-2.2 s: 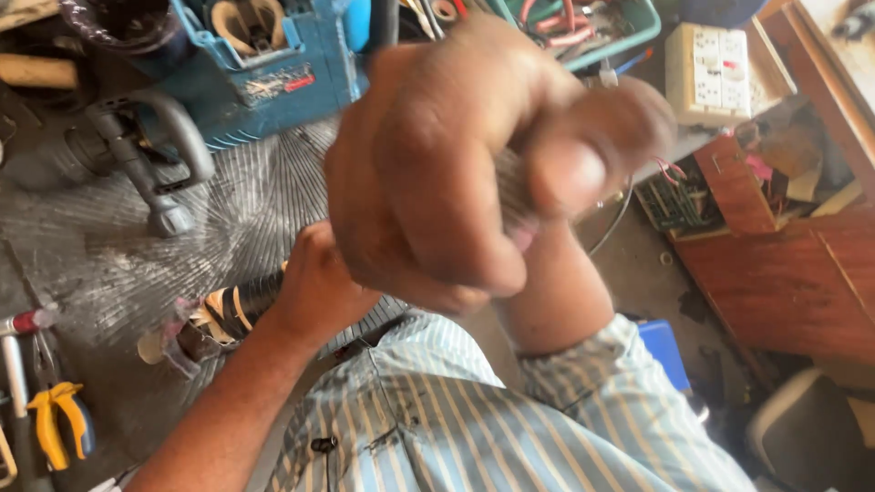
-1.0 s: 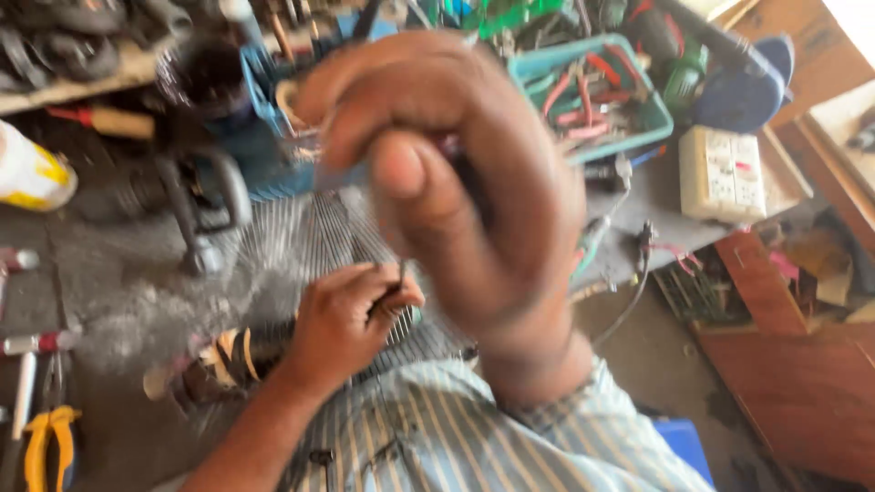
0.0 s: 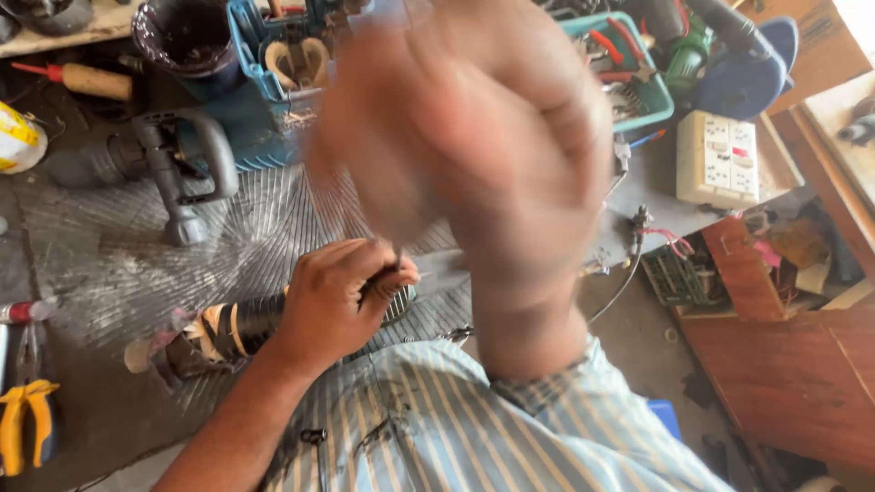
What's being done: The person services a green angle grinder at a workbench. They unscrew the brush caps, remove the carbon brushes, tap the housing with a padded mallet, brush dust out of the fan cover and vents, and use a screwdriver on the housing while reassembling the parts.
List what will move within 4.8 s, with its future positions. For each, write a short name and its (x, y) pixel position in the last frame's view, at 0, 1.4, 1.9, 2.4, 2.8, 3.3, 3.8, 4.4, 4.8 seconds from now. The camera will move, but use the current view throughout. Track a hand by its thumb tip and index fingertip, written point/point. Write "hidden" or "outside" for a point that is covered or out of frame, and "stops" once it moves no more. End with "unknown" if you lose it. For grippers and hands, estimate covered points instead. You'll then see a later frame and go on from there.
large screwdriver with pink cloth-wrapped handle: (403, 243) (491, 226) (526, 286) (504, 259) (500, 266) (545, 173) (456, 152) (423, 269) (362, 262)
green power tool with taped barrel: (267, 321) (242, 319) (253, 315) (252, 320) (256, 320) (258, 317) (338, 311) (330, 303) (321, 302)
grey vented fan cover: (396, 301) hidden hidden (390, 288) (381, 286) (387, 297) (369, 294) (352, 301) (358, 298)
left hand: (411, 269)/(400, 270) (391, 296)/(406, 284) (406, 295)/(422, 265) (406, 302)/(397, 274) (404, 308)/(402, 282) (408, 304)/(396, 287) (340, 302)/(352, 290) (361, 307)/(363, 282) (379, 342)/(361, 260)
right hand: (524, 136)/outside (569, 226)/(422, 163) (430, 325)/(417, 257) (441, 291)/(449, 225) (430, 304)/(428, 238) (458, 256)/(453, 247) (391, 257)/(375, 229) (399, 292)/(384, 224) (465, 291)/(394, 171)

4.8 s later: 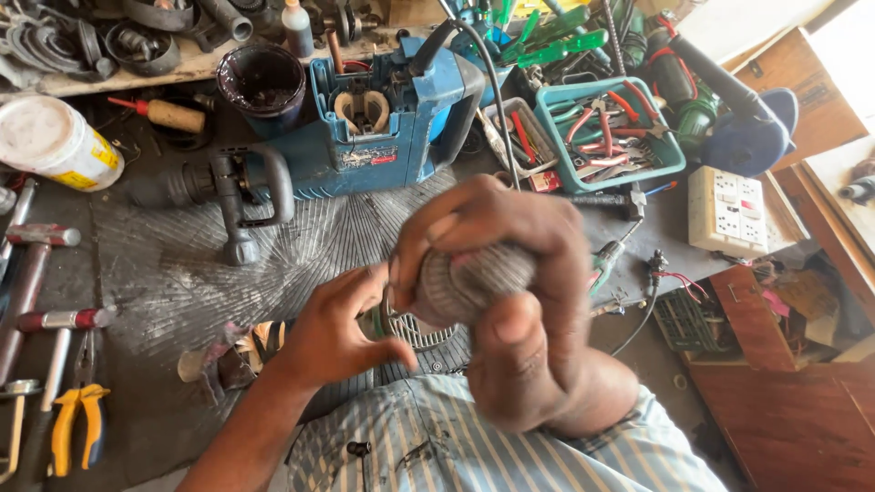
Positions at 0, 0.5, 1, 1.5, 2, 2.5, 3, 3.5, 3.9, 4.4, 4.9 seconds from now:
large screwdriver with pink cloth-wrapped handle: (468, 280) (485, 257) (441, 249) (516, 259) (481, 287) (421, 291) (446, 249) (409, 235) (439, 249) (442, 291) (494, 160)
green power tool with taped barrel: (372, 321) (377, 319) (375, 324) (377, 326) (253, 350) stops
grey vented fan cover: (418, 317) (416, 307) (417, 306) (416, 307) (425, 308) (436, 310) (451, 312) stops
left hand: (418, 363)/(403, 286) (434, 356)/(415, 258) (437, 355)/(415, 259) (426, 356)/(408, 255) (393, 329)/(396, 303) (379, 265)/(373, 249) (361, 305)/(361, 311) (397, 300)/(393, 282) (408, 322)/(405, 297) (393, 333)/(396, 303) (374, 317)/(364, 317)
right hand: (559, 305)/(490, 211) (553, 168)/(499, 232) (541, 153)/(436, 193) (565, 105)/(442, 143) (570, 246)/(420, 258) (513, 273)/(393, 291) (517, 172)/(376, 268) (423, 323)/(374, 231) (426, 309)/(415, 284) (415, 334)/(410, 287) (475, 262)/(452, 257)

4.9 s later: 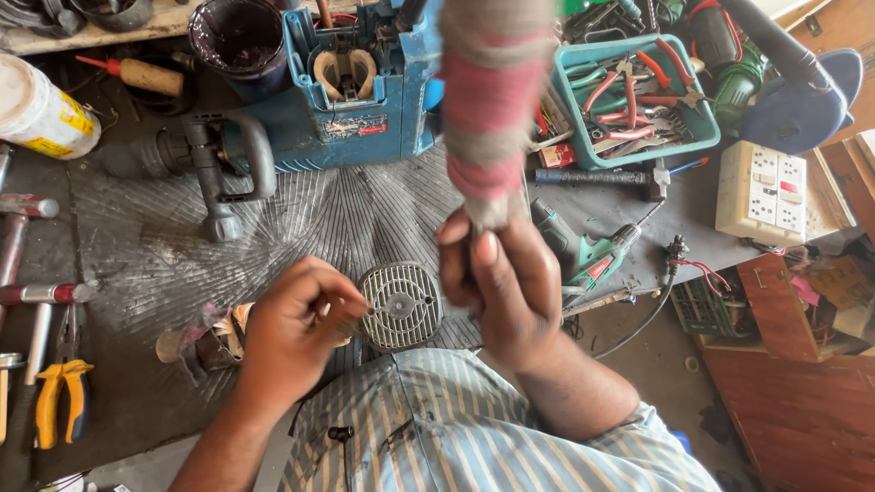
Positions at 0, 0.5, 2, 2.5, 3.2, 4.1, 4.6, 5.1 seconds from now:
large screwdriver with pink cloth-wrapped handle: (488, 137) (424, 242) (460, 279) (444, 376) (390, 442) (148, 369) (165, 376) (165, 376)
grey vented fan cover: (401, 305) (398, 309) (315, 193) (304, 203) stops
small yellow screwdriver: (501, 238) (501, 238) (501, 238) (501, 238) (501, 238) (501, 238) (492, 295) (366, 401)
left hand: (359, 303)/(349, 302) (405, 372)/(367, 257) (315, 217)/(320, 214) (332, 260)/(336, 262) (383, 461)/(380, 415) (210, 386)/(199, 375) (321, 422)/(320, 407) (379, 401)/(391, 395)
right hand: (462, 255)/(438, 247) (423, 365)/(434, 242) (480, 298)/(470, 299) (472, 389)/(473, 378) (408, 445)/(428, 428) (501, 245)/(502, 232) (495, 281)/(507, 264) (395, 420)/(396, 393)

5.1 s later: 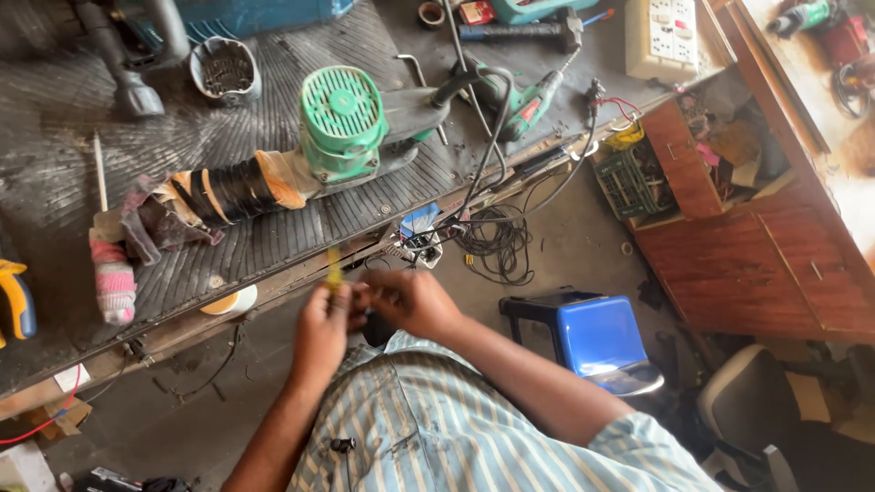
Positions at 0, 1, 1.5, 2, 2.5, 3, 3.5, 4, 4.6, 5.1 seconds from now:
green power tool with taped barrel: (314, 159) (310, 163) (306, 165) (301, 167) (306, 170) (301, 175) (299, 179) (298, 182) (298, 176) (299, 170)
small yellow screwdriver: (334, 271) (361, 213) (366, 188) (370, 205) (375, 213) (366, 228) (367, 235) (373, 241) (363, 217) (364, 218)
left hand: (348, 284)/(359, 283) (362, 226)/(339, 212) (361, 219)/(336, 210) (364, 209)/(338, 231) (369, 209)/(350, 228) (366, 222)/(351, 242) (360, 221)/(339, 234) (354, 226)/(345, 235) (349, 221)/(350, 231) (348, 214)/(336, 221)
right hand: (367, 302)/(363, 278) (346, 181)/(308, 117) (340, 180)/(307, 128) (338, 180)/(304, 132) (349, 191)/(322, 165) (355, 205)/(343, 197) (356, 208)/(342, 201) (357, 217)/(340, 209) (358, 207)/(337, 203) (350, 192)/(330, 184)

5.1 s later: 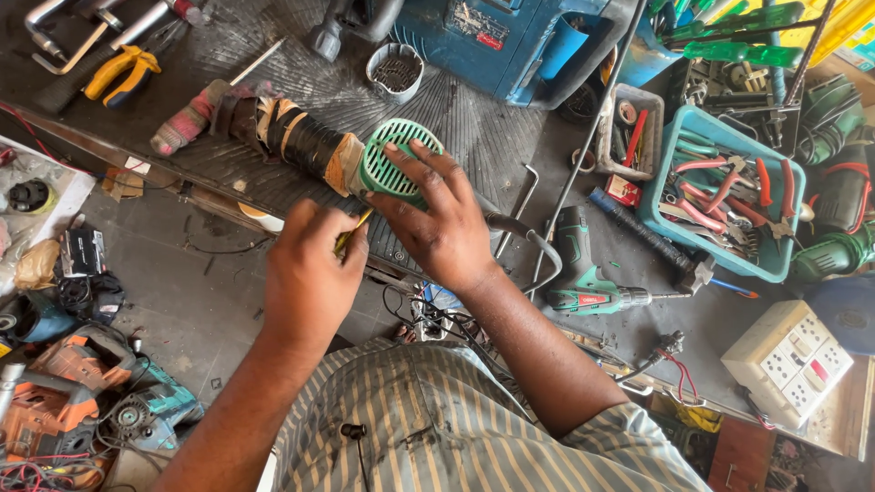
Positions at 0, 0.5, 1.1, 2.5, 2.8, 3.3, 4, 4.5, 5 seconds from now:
green power tool with taped barrel: (364, 167) (369, 162) (368, 159) (379, 163) (377, 160) (376, 158) (381, 172) (381, 172) (385, 189)
small yellow screwdriver: (349, 235) (364, 219) (370, 206) (376, 188) (378, 181) (388, 192) (326, 247) (392, 104) (358, 164)
left hand: (366, 228)/(350, 224) (372, 202)/(377, 213) (368, 192)/(369, 194) (372, 196)/(371, 180) (369, 192)/(368, 175) (391, 193)/(382, 178) (360, 270)/(374, 260) (396, 108)/(395, 100) (386, 221)/(437, 157)
right hand: (386, 215)/(373, 196) (390, 196)/(385, 175) (390, 193)/(385, 172) (423, 171)/(433, 150) (407, 190)/(418, 171) (405, 197)/(418, 190) (362, 260)/(373, 251) (434, 268)/(408, 258) (423, 269)/(375, 242)

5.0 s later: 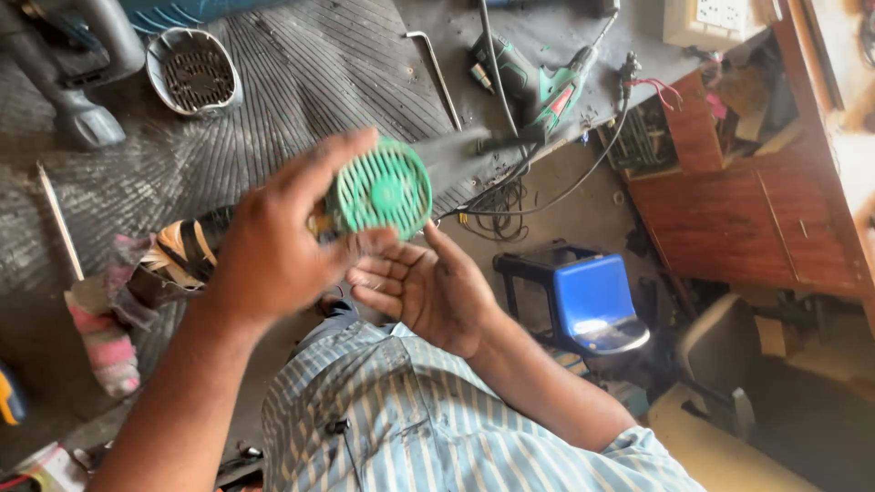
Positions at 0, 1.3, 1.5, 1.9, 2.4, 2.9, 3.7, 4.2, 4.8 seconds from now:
green power tool with taped barrel: (349, 208) (358, 209) (366, 200) (346, 209) (360, 226) (357, 229) (350, 229) (350, 232) (347, 223)
small yellow screwdriver: (320, 223) (321, 204) (324, 217) (328, 240) (332, 264) (312, 253) (397, 223) (401, 224) (409, 262)
left hand: (400, 241)/(372, 140) (370, 173)/(356, 155) (378, 172)/(367, 149) (407, 218)/(394, 189) (380, 263)/(333, 237) (354, 277)/(331, 219) (405, 221)/(411, 165) (410, 222)/(420, 168) (423, 251)/(438, 231)
right hand: (429, 222)/(373, 246) (416, 261)/(406, 295) (454, 317)/(461, 305) (422, 190)/(430, 162) (463, 298)/(416, 222) (425, 266)/(405, 235) (413, 289)/(412, 275) (416, 287)/(415, 276) (425, 307)/(419, 297)

